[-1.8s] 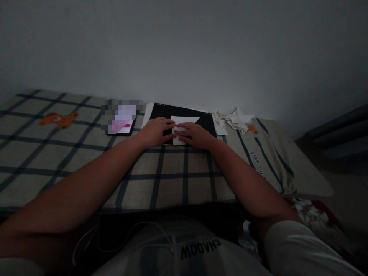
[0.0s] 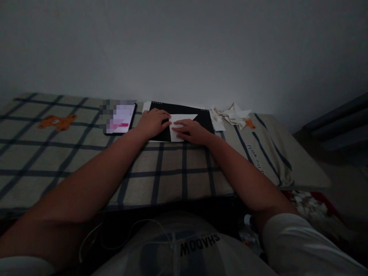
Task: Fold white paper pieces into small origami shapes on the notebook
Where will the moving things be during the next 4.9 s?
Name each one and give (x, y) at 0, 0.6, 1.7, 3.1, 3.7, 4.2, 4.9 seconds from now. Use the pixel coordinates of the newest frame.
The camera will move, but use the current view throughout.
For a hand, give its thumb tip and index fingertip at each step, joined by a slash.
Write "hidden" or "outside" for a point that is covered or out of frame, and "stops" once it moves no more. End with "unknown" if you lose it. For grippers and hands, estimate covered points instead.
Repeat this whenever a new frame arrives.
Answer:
left hand: (172, 122)/(172, 118) (173, 136)/(173, 116) (174, 140)/(176, 127) (165, 118)/(165, 118) (166, 117)/(165, 118) (168, 121)/(168, 120) (170, 123)/(170, 125)
right hand: (178, 136)/(171, 130) (179, 136)/(175, 131) (182, 134)/(180, 131) (191, 120)/(192, 125) (191, 119)/(193, 125) (189, 120)/(189, 122) (184, 125)/(181, 125)

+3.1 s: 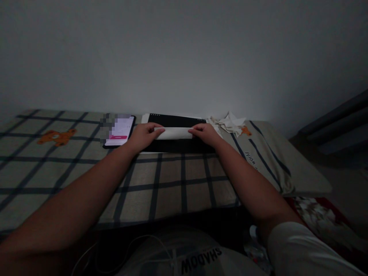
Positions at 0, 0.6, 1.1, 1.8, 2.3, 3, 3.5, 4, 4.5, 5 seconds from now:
left hand: (164, 130)/(164, 129) (164, 129)/(164, 129) (166, 132)/(166, 131) (169, 134)/(169, 136) (172, 136)/(173, 137) (171, 137)/(173, 137) (170, 135)/(172, 134) (171, 134)/(171, 131) (171, 135)/(172, 135) (170, 132)/(169, 133)
right hand: (189, 130)/(190, 135) (189, 129)/(191, 135) (187, 130)/(187, 132) (182, 135)/(179, 135) (180, 136)/(178, 132) (179, 137)/(179, 137) (185, 133)/(185, 134) stops

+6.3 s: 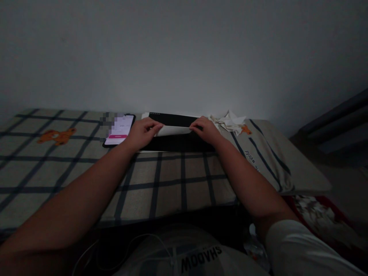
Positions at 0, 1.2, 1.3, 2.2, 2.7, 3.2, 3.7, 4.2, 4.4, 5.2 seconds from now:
white triangular folded paper: (174, 130) (178, 139) (178, 139) (179, 144) (176, 150) (174, 153) stops
left hand: (162, 126)/(163, 128) (173, 145)/(175, 142) (174, 143)/(177, 140) (173, 146)/(173, 145) (173, 143)/(179, 140) (172, 142)/(177, 139) (172, 142)/(177, 138) (173, 143)/(177, 137) (173, 142)/(178, 137) (175, 140)/(179, 136)
right hand: (190, 129)/(189, 131) (187, 132)/(184, 130) (185, 135)/(182, 132) (187, 129)/(186, 128) (188, 130)/(186, 128) (185, 131)/(183, 129) (186, 132)/(182, 129) (187, 132)/(181, 132) (188, 132)/(182, 132) (184, 131)/(183, 131)

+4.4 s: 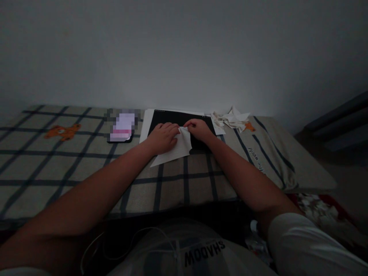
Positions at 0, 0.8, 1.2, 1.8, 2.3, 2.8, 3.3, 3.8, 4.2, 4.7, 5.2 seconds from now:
white triangular folded paper: (176, 150) (176, 149) (176, 149) (175, 146) (176, 143) (175, 143) (175, 142) (176, 141) (176, 140) (175, 137) (175, 134)

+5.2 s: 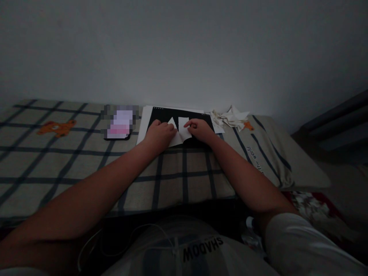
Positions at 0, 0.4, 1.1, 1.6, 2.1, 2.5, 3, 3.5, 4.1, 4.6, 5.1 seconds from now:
white triangular folded paper: (174, 132) (173, 129) (172, 125) (171, 122) (171, 123) (169, 122) (169, 121) (169, 123) (164, 116) stops
white rectangular paper strip: (183, 128) (181, 126) (183, 127) (182, 123) (184, 125) (182, 123) (181, 121) (184, 123) (179, 111) (166, 118) (176, 120)
left hand: (171, 134)/(175, 134) (170, 134)/(175, 134) (170, 135)/(176, 135) (175, 135)/(176, 134) (173, 136)/(176, 136) (176, 136)/(176, 135) (176, 137)/(177, 137) (179, 140)/(178, 137) (172, 125)/(171, 122) (164, 118)/(164, 121) (171, 120)/(174, 121)
right hand: (190, 130)/(185, 128) (187, 128)/(185, 126) (190, 129)/(186, 127) (186, 129)/(185, 126) (190, 131)/(185, 129) (187, 130)/(185, 126) (188, 129)/(185, 127) (190, 130)/(187, 128) (184, 124)/(180, 123) (180, 133)/(173, 125) (183, 121)/(184, 126)

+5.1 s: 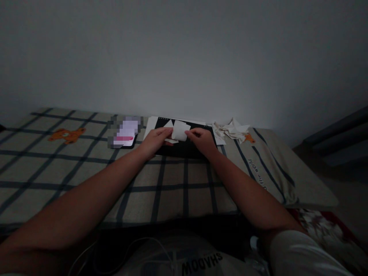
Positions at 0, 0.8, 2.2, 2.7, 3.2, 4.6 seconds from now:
left hand: (175, 131)/(178, 131) (179, 139)/(179, 135) (178, 136)/(174, 138) (180, 136)/(177, 139) (180, 135)/(177, 138) (176, 134)/(177, 134)
right hand: (186, 132)/(187, 137) (185, 134)/(186, 138) (190, 127)/(186, 131) (180, 138)/(181, 140) (183, 135)/(184, 139) (186, 133)/(185, 133)

